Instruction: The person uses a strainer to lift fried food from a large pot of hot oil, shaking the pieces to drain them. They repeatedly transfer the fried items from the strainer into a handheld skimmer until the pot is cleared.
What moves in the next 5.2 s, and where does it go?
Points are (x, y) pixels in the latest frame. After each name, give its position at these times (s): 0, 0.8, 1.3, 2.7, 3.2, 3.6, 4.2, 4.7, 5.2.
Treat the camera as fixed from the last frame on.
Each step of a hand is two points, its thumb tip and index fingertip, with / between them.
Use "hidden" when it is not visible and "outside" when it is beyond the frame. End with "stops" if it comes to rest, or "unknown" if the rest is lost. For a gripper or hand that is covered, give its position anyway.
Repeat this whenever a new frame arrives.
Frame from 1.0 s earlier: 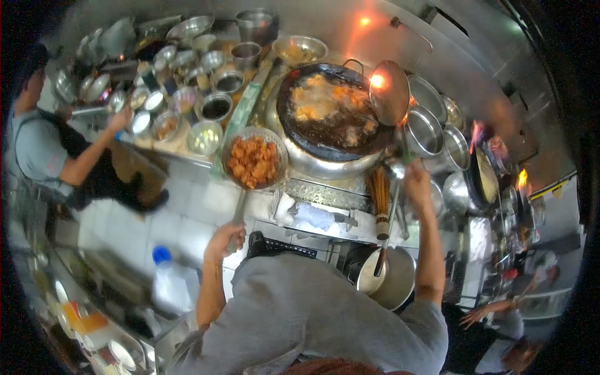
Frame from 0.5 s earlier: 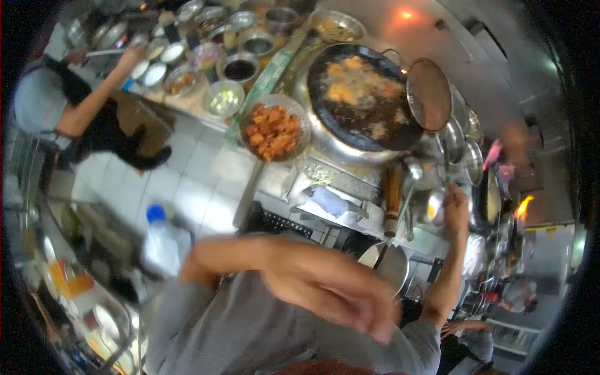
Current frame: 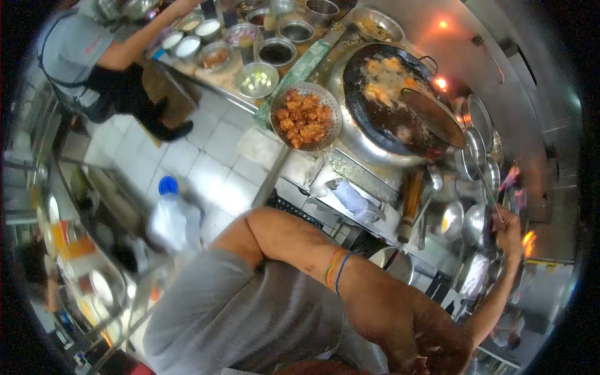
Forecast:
wire mesh strainer with green-banded handle: (433, 118) (400, 97) (342, 83) (441, 99) (441, 120) (428, 122) (423, 100) (447, 66) (434, 93)
left hand: outside outside outside (265, 190)/(265, 189) (277, 189)/(281, 185) (274, 207)/(280, 202) (273, 218)/(279, 209) (275, 203)/(281, 196) (274, 187)/(278, 184)
right hand: (495, 219)/(492, 208) (438, 198)/(434, 189) (405, 194)/(399, 182) (457, 180)/(457, 174) (476, 226)/(477, 216) (452, 209)/(448, 204) (440, 224)/(437, 215) (451, 191)/(449, 180) (445, 167)/(442, 163)

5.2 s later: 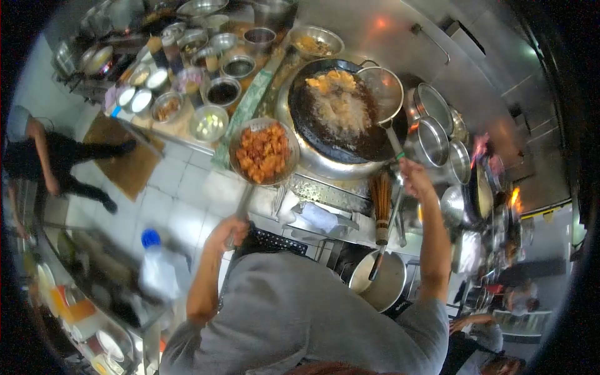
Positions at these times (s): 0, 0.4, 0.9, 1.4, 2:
wire mesh strainer with green-banded handle: (377, 96) (350, 110) (351, 102) (395, 112) (404, 110)
left hand: (243, 223)/(246, 220) (239, 222)/(242, 221) (234, 224)/(231, 227) (234, 224)/(241, 222) (233, 226)/(239, 223)
right hand: (404, 163)/(400, 160) (399, 173)/(393, 171) (385, 174)/(381, 169) (408, 186)/(405, 183) (415, 184)/(413, 177)

